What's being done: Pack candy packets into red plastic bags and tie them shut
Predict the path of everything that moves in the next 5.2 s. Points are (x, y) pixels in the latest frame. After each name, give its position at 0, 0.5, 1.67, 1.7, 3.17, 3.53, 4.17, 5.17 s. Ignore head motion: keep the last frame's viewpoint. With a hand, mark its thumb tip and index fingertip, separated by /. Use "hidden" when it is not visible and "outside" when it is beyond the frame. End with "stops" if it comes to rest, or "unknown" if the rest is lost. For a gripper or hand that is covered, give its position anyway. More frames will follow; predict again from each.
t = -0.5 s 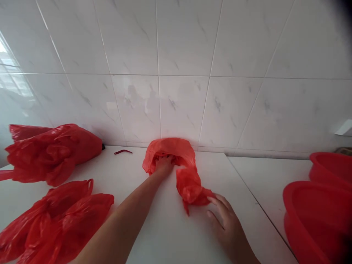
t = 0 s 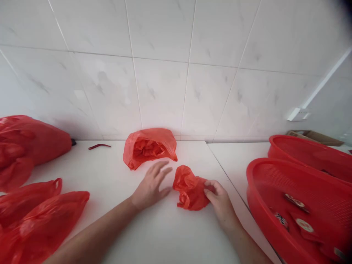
red plastic bag: (190, 189) (192, 200) (193, 177) (195, 177) (179, 182) (178, 179) (172, 172) (195, 194)
left hand: (171, 185)/(174, 169) (169, 183)/(169, 189) (157, 175)/(155, 169) (156, 175)/(154, 167) (160, 179)/(157, 182) (154, 172)/(154, 175) (142, 163)/(145, 162) (172, 207)/(174, 200)
right hand: (204, 188)/(204, 185) (209, 184)/(211, 180) (211, 184)/(209, 178) (211, 185)/(210, 179) (201, 199)/(205, 200) (212, 190)/(213, 191) (212, 189)/(215, 190) (208, 189)/(210, 190)

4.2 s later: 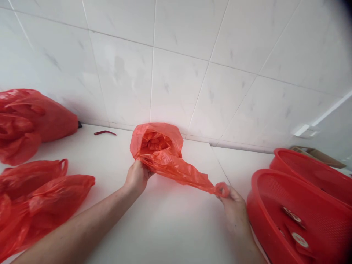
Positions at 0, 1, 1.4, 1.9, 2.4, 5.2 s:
red plastic bag: (179, 169) (200, 195) (193, 192) (182, 193) (189, 207) (206, 229)
left hand: (150, 156)/(152, 155) (179, 204)/(181, 198) (164, 164)/(173, 175) (192, 228)/(198, 237) (169, 189)/(180, 185) (180, 193)/(177, 172)
right hand: (217, 192)/(220, 194) (212, 192)/(214, 192) (202, 197)/(206, 189) (195, 220)/(188, 192) (205, 202)/(197, 192) unknown

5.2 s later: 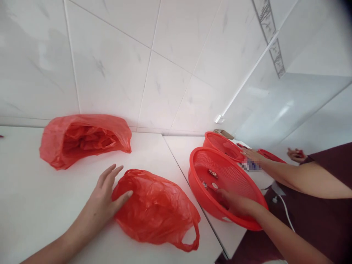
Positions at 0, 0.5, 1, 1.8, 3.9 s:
red plastic bag: (156, 208) (154, 210) (155, 216) (152, 221) (154, 225)
handful of red candy packets: (217, 191) (217, 192) (203, 172) (139, 211) (139, 211)
handful of red and white candy packets: (211, 176) (211, 176) (211, 176) (212, 177) (194, 195)
left hand: (128, 188)/(123, 168) (127, 184)/(122, 171) (124, 182)/(122, 175) (125, 182)/(124, 178) (125, 185)/(126, 180)

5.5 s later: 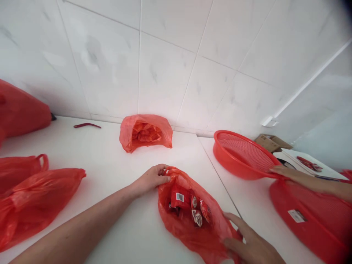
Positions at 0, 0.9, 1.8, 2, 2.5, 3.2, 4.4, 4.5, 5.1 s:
red plastic bag: (194, 214) (181, 177) (183, 188) (182, 189) (182, 190) (177, 190) hidden hidden outside
left hand: (172, 178)/(174, 173) (164, 134)/(157, 138) (170, 148)/(172, 154) (171, 146)/(170, 152) (170, 153)/(171, 159) (144, 205)/(156, 211) (64, 176)/(93, 159) (0, 177)/(30, 155) outside
right hand: (233, 246)/(226, 243) (231, 133)/(217, 138) (190, 151)/(181, 150) (204, 141)/(178, 148) (184, 156)/(175, 148) (183, 159)/(179, 155) (182, 157)/(181, 157) stops

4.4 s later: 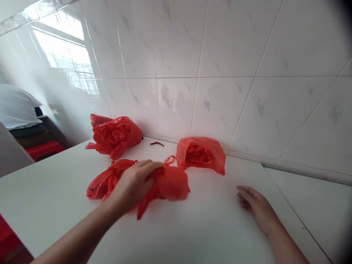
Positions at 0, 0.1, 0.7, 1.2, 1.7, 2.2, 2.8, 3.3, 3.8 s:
red plastic bag: (165, 183) (147, 165) (117, 171) (127, 164) stops
red plastic bag: hidden hidden hidden hidden (204, 162) (215, 187) (250, 211) (259, 222) (249, 226)
left hand: (149, 176)/(163, 169) (130, 169)/(139, 159) (117, 184)/(120, 174) (122, 172)/(118, 160) (193, 164)/(200, 158) (199, 161)/(205, 150) (194, 156)/(200, 151) (206, 175)/(204, 175) (219, 194)/(221, 186)
right hand: (239, 190)/(237, 188) (239, 189)/(237, 188) (237, 191)/(235, 190) (215, 185)/(211, 175) (206, 174)/(203, 165) (232, 220)/(225, 217) (320, 248)/(315, 245) (306, 237)/(309, 224) (281, 237)/(276, 240)

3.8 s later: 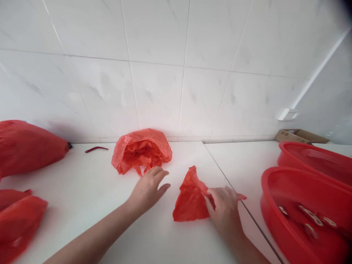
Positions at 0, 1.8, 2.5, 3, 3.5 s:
red plastic bag: (193, 199) (203, 198) (202, 214) (184, 221) (182, 203)
left hand: (167, 184)/(169, 175) (178, 194)/(173, 197) (179, 222)/(170, 220) unknown
right hand: (211, 196)/(209, 200) (226, 184)/(220, 182) unknown

